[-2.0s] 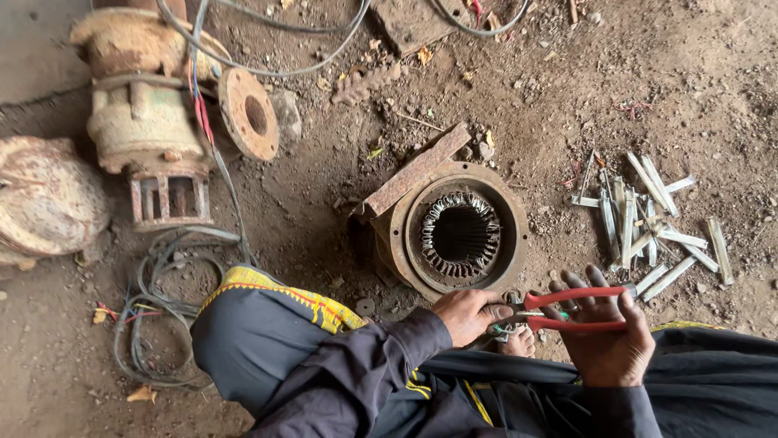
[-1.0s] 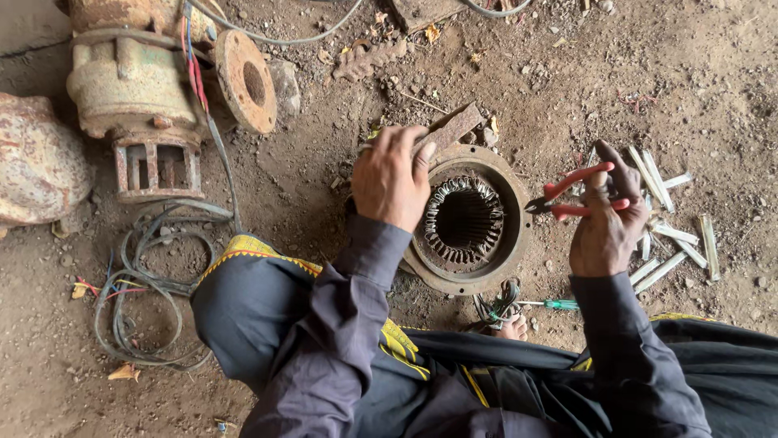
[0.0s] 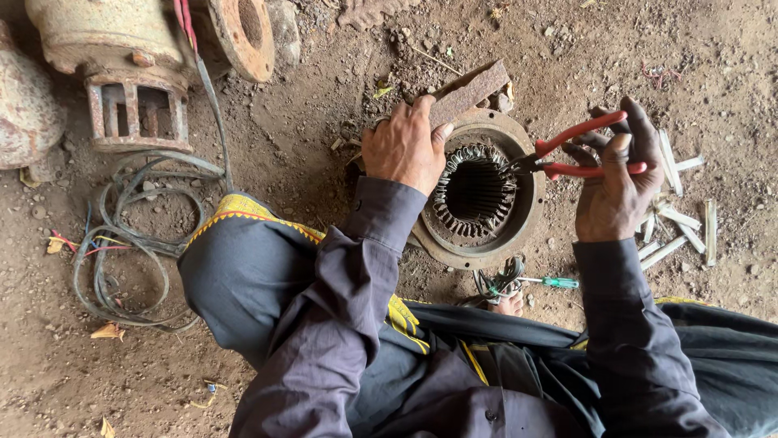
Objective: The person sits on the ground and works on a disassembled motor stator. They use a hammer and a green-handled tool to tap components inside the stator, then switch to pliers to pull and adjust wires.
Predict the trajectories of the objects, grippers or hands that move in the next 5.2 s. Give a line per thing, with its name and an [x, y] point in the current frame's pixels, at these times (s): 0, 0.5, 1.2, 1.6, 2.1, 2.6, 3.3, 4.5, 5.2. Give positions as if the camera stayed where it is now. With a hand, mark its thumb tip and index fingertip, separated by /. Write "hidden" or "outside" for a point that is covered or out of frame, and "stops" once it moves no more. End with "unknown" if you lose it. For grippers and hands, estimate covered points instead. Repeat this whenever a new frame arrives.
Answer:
red-handled pliers: [564, 157] [565, 158] [576, 164] [589, 158] [574, 166] [570, 170] [566, 157] [556, 156] [543, 160]
left hand: [440, 134]/[425, 102] [442, 133]/[424, 100] [439, 134]/[423, 99] [442, 128]/[421, 98] [441, 130]/[423, 102] [436, 135]/[421, 100] [437, 135]/[420, 100] [458, 109]/[416, 93] [453, 124]/[414, 100]
right hand: [624, 134]/[630, 103] [631, 141]/[644, 108] [660, 149]/[646, 140] [654, 150]/[645, 141] [654, 143]/[643, 136] [651, 156]/[649, 142] [638, 142]/[643, 109] [644, 117]/[597, 131] [624, 136]/[576, 157]

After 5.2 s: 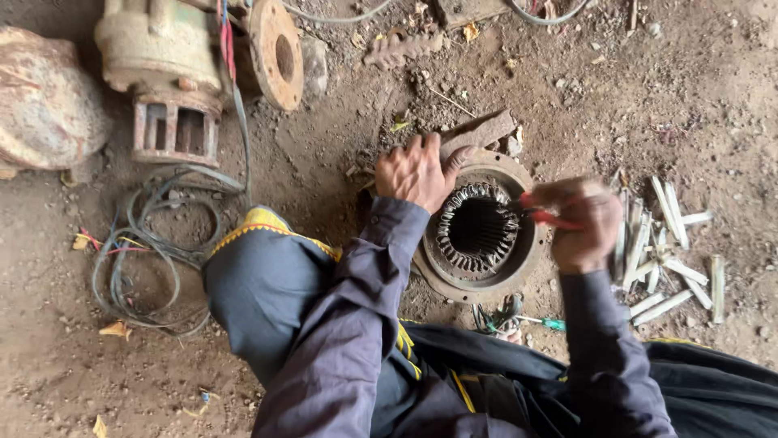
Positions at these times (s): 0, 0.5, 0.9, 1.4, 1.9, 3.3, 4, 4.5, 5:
red-handled pliers: [543, 208] [558, 202] [560, 202] [552, 196] [551, 202] [554, 199] [562, 196] [569, 191] [577, 182]
left hand: [463, 165]/[428, 139] [463, 160]/[432, 137] [464, 152]/[430, 134] [469, 159]/[434, 127] [460, 154]/[433, 130] [462, 146]/[434, 120] [459, 152]/[432, 126] [464, 152]/[428, 141] [470, 144]/[434, 121]
right hand: [620, 193]/[575, 208] [642, 170]/[589, 173] [608, 183]/[566, 192] [625, 158]/[590, 176] [634, 162]/[611, 170] [624, 148]/[592, 159] [631, 142]/[610, 158] [636, 142]/[619, 155] [648, 127]/[628, 139]

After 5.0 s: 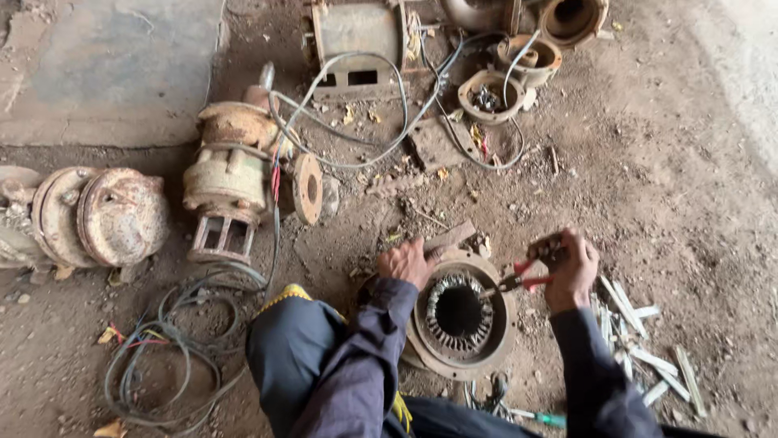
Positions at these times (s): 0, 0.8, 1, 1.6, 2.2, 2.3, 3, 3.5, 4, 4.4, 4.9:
red-handled pliers: [526, 276] [489, 288] [541, 284] [528, 282] [505, 268] [503, 290] [508, 292] [518, 287] [521, 277] [524, 273] [533, 276]
left hand: [446, 252]/[418, 237] [441, 254]/[414, 248] [444, 254]/[415, 254] [442, 261]/[416, 249] [441, 257]/[414, 259] [442, 263]/[413, 257] [447, 260]/[414, 246] [450, 256]/[419, 247] [460, 252]/[428, 242] [465, 246]/[432, 234] [458, 251]/[429, 239]
right hand: [564, 236]/[553, 244] [511, 255]/[496, 254] [615, 247]/[578, 243] [579, 259]/[567, 272] [540, 238]/[529, 247] [533, 236]/[523, 247] [559, 251]/[534, 264] [563, 249]/[549, 259] [573, 239]/[560, 250] [574, 232]/[561, 244] [585, 250]/[565, 260]

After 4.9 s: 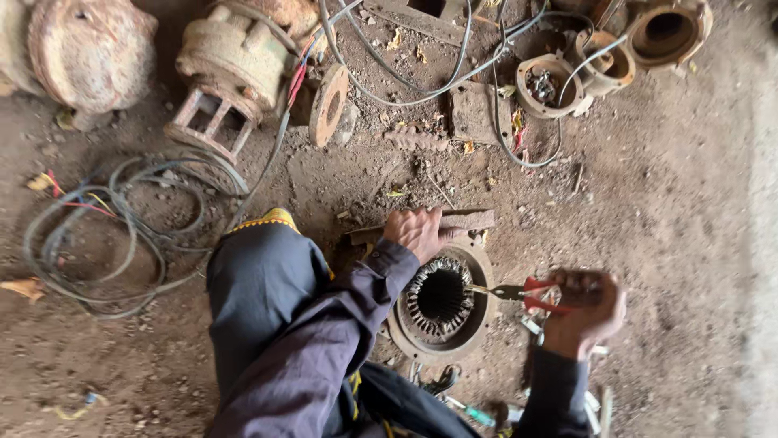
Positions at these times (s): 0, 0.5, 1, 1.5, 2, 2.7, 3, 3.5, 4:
red-handled pliers: [536, 293] [535, 294] [545, 293] [583, 342] [524, 392] [469, 416] [525, 413] [518, 418] [480, 413]
left hand: [462, 235]/[434, 211] [457, 240]/[427, 214] [453, 239]/[427, 215] [450, 233]/[427, 206] [481, 375]/[486, 355] [479, 399]/[482, 369] [441, 374]/[444, 361] [566, 379]/[569, 341] [538, 423]/[559, 366]
right hand: [602, 288]/[577, 290] [590, 275]/[568, 281] [633, 277]/[601, 287] [690, 355]/[669, 355] [604, 415]/[592, 424] [451, 424]/[458, 405] [513, 431]/[520, 393] outside/[502, 389] outside/[470, 397]

